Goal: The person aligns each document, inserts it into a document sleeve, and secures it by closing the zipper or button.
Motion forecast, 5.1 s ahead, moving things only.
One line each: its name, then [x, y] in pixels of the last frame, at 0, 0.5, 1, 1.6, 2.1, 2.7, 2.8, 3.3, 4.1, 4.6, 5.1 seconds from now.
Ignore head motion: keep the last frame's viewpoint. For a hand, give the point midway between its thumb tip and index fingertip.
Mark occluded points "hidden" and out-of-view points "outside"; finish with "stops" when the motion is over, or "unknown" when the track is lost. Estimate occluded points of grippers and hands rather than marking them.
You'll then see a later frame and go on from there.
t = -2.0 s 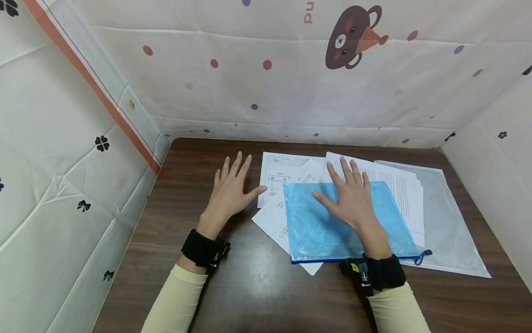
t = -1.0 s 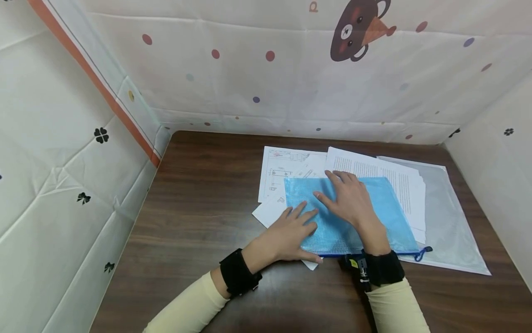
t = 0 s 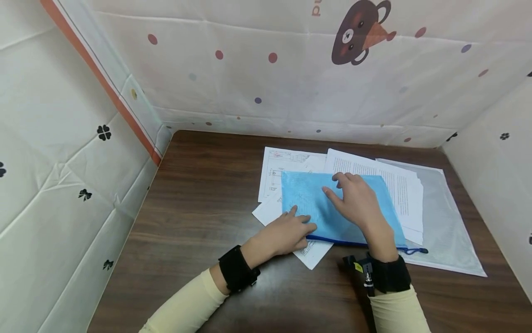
blue mesh zipper document sleeve: [339, 207] [340, 210] [318, 204] [291, 187] [285, 173] [254, 188] [254, 187] [252, 188] [256, 193] [260, 185] [267, 183]
left hand: [310, 239] [307, 231] [285, 201] [256, 171] [244, 163] [277, 187] [280, 191] [275, 188] [308, 217] [306, 207] [301, 203]
right hand: [331, 186] [330, 188] [319, 195] [319, 197] [345, 187] [313, 199] [311, 200] [332, 189] [321, 210] [313, 208] [317, 203]

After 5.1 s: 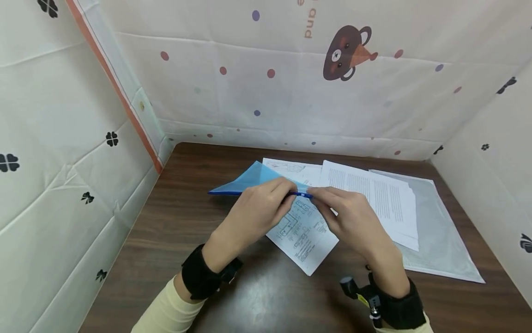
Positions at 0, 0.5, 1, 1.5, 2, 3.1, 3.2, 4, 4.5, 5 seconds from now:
blue mesh zipper document sleeve: [265, 182] [266, 184] [265, 190] [269, 195] [276, 204] [274, 217] [275, 216] [276, 217] [274, 215] [270, 212]
left hand: [298, 198] [296, 199] [300, 212] [299, 213] [303, 194] [303, 209] [302, 207] [303, 212] [303, 222] [299, 240]
right hand: [313, 199] [317, 198] [322, 211] [326, 214] [339, 198] [336, 217] [335, 215] [336, 218] [335, 225] [330, 239]

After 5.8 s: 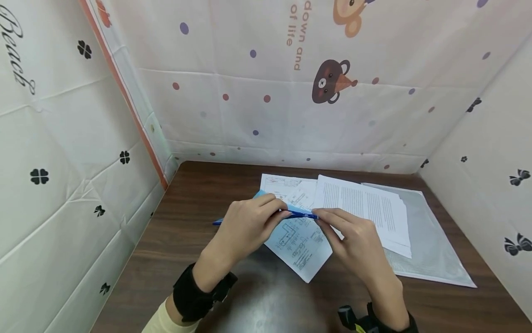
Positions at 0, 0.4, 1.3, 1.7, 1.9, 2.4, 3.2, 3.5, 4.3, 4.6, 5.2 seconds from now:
blue mesh zipper document sleeve: [269, 212] [266, 209] [263, 207] [264, 208] [265, 209] [268, 211] [281, 215] [282, 215] [292, 217] [293, 215] [297, 211]
left hand: [289, 217] [288, 223] [289, 222] [291, 225] [292, 227] [282, 223] [267, 217] [268, 217] [263, 213] [261, 209] [246, 205]
right hand: [318, 220] [316, 226] [311, 222] [314, 224] [314, 224] [320, 227] [343, 225] [347, 223] [358, 223] [360, 222] [369, 220]

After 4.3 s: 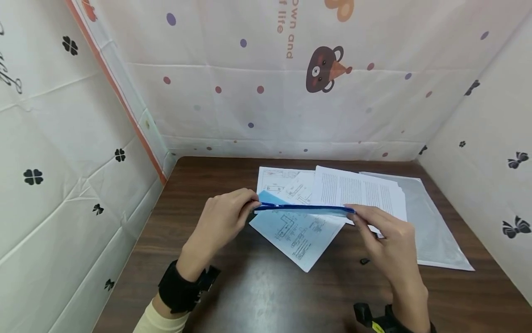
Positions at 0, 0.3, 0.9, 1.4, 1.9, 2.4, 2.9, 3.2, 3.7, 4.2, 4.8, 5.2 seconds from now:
blue mesh zipper document sleeve: [287, 209] [289, 207] [292, 203] [309, 204] [307, 210] [294, 213] [290, 215] [281, 217] [276, 216] [272, 216] [272, 216] [265, 217]
left hand: [259, 206] [256, 202] [241, 199] [221, 199] [216, 206] [273, 226] [272, 228] [274, 231] [279, 233] [285, 234] [281, 223] [286, 229]
right hand: [353, 213] [356, 211] [364, 209] [387, 207] [380, 210] [363, 206] [357, 200] [327, 213] [299, 222] [299, 226] [295, 225] [291, 229]

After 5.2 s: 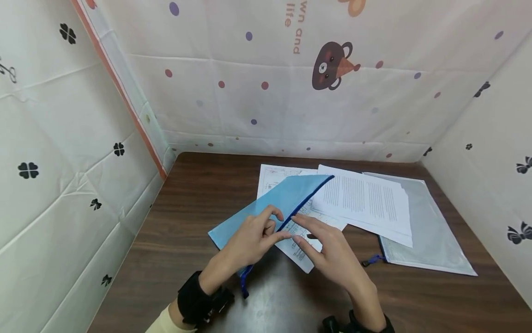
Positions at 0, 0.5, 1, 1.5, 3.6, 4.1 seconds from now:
blue mesh zipper document sleeve: [268, 217] [254, 225] [246, 226] [245, 231] [274, 217] [260, 215]
left hand: [289, 231] [289, 237] [286, 235] [289, 242] [288, 205] [267, 193]
right hand: [295, 231] [289, 246] [282, 245] [279, 251] unknown

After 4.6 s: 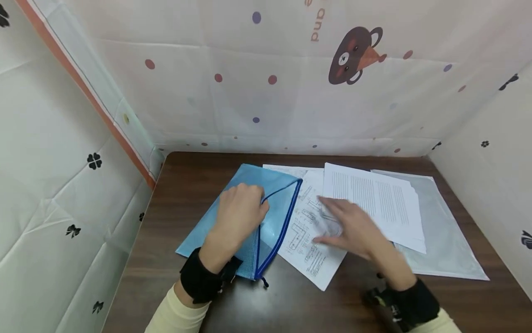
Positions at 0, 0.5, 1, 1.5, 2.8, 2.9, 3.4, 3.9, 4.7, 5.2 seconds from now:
blue mesh zipper document sleeve: hidden [242, 213] [247, 218] [249, 217] [246, 215] [246, 216] [246, 218] [245, 218] [250, 223] [250, 225]
white printed text document: [371, 200] [367, 196] [365, 197] [366, 198] [400, 164] [414, 160] [405, 171] [397, 182] [357, 211] [346, 219]

